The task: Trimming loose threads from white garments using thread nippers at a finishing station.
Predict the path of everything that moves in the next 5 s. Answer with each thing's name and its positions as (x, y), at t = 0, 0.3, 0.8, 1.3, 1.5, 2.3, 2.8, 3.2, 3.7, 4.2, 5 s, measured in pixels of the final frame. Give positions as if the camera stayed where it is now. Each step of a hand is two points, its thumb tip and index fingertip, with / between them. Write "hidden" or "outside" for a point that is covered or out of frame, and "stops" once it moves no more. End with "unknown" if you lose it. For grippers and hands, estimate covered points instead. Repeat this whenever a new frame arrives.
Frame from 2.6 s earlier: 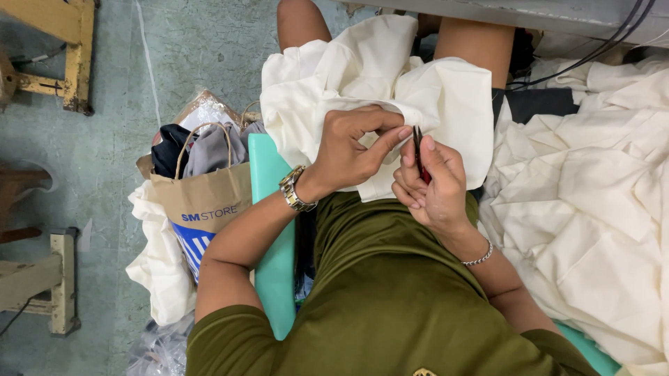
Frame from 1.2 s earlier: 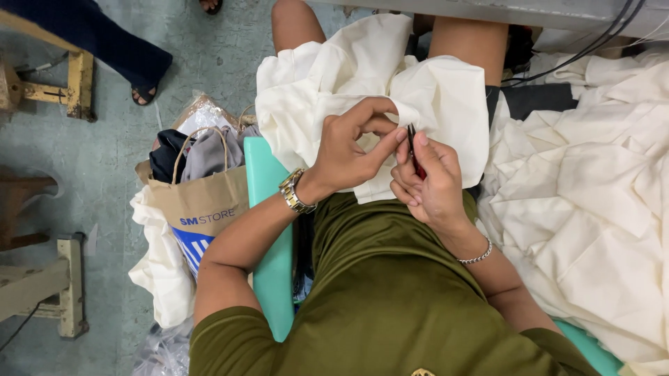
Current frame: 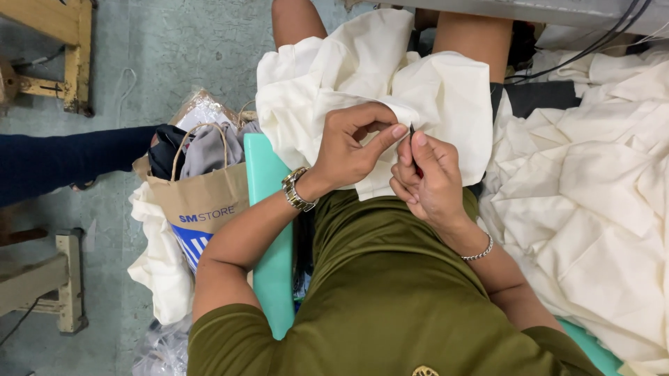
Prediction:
red-handled thread nippers: (414, 153) (414, 153) (413, 152) (430, 156) (407, 163) (411, 164) (412, 162) stops
left hand: (405, 123)/(403, 131) (404, 122)/(402, 131) (403, 126)/(399, 135) (402, 138)/(398, 135) (383, 110)/(381, 104) (400, 131)/(410, 116) (401, 132)/(403, 124) (402, 128)/(404, 123) (408, 133)/(418, 122) (408, 128)/(412, 135) (403, 130)/(409, 128)
right hand: (422, 132)/(403, 163) (425, 131)/(402, 162) (419, 134)/(404, 166) (409, 139)/(409, 146) (385, 150)/(394, 159) (420, 142)/(390, 164) (423, 145)/(392, 167) (423, 143)/(392, 166) (432, 138)/(403, 162) (428, 144)/(398, 169) (427, 141)/(405, 172)

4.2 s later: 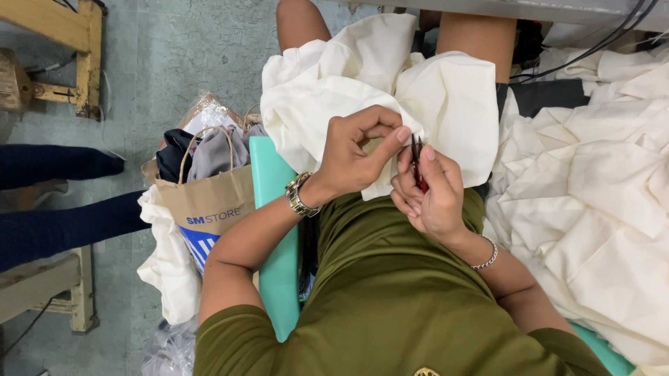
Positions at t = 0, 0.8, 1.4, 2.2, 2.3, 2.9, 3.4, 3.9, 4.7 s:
red-handled thread nippers: (418, 164) (419, 163) (418, 158) (419, 159) (418, 158) (419, 155) (430, 156) (374, 183) (410, 164)
left hand: (409, 130)/(414, 137) (405, 132)/(410, 130) (405, 135)/(411, 130) (403, 133)/(409, 120) (402, 132)/(408, 121) (402, 132)/(409, 121) (395, 143)/(392, 152) (344, 122)/(335, 144) (389, 130)/(387, 126)
right hand: (430, 146)/(400, 170) (429, 143)/(407, 174) (425, 141)/(408, 173) (426, 138)/(409, 170) (429, 137)/(408, 169) (428, 135)/(410, 167) (405, 147)/(408, 146) (361, 184)/(367, 182) (416, 149)/(385, 165)

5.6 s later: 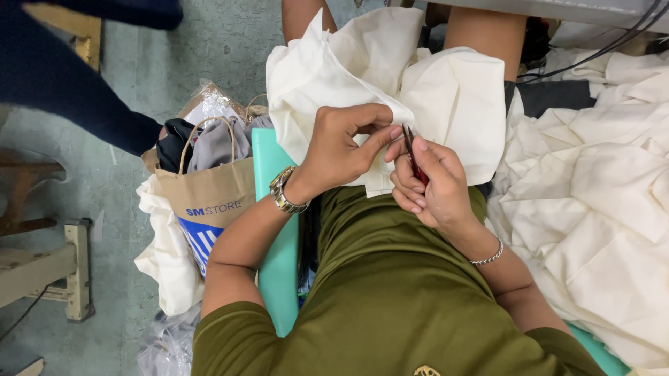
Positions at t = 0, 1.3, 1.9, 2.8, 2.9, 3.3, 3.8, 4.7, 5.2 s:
red-handled thread nippers: (413, 156) (420, 152) (421, 154) (426, 154) (426, 153) (424, 154) (425, 151) (400, 161) (382, 179)
left hand: (397, 125)/(395, 130) (408, 129)/(408, 132) (408, 126)/(412, 122) (409, 128)/(413, 118) (411, 129)/(415, 119) (408, 129)/(412, 117) (409, 129)/(414, 117) (385, 131)/(375, 141) (375, 122)/(379, 122)
right hand: (420, 139)/(386, 153) (427, 137)/(407, 166) (431, 133)/(405, 162) (436, 132)/(411, 161) (435, 131)/(412, 162) (435, 133)/(412, 164) (434, 131)/(413, 161) (379, 159)/(390, 164) (374, 171)/(382, 176)

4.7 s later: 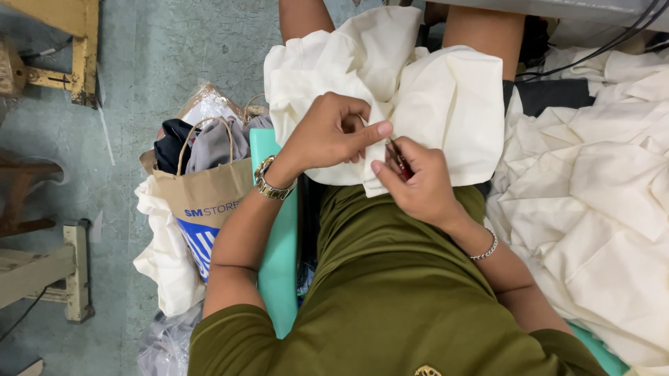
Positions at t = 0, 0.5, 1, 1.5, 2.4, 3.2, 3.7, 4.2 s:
red-handled thread nippers: (399, 161) (381, 179) (394, 161) (443, 151) (402, 145) (404, 142) stops
left hand: (384, 131)/(374, 141) (374, 122)/(378, 122) (379, 121)/(376, 122) (387, 105)/(380, 98) (392, 111)/(391, 106) (391, 112)/(394, 112) (393, 114)/(397, 112) (393, 118)/(399, 104)
right hand: (378, 159)/(389, 164) (373, 172)/(381, 177) (393, 154)/(399, 160) (457, 135)/(412, 154) (414, 123)/(370, 136) (416, 122)/(379, 140) (417, 122)/(383, 142) (418, 121)/(387, 143)

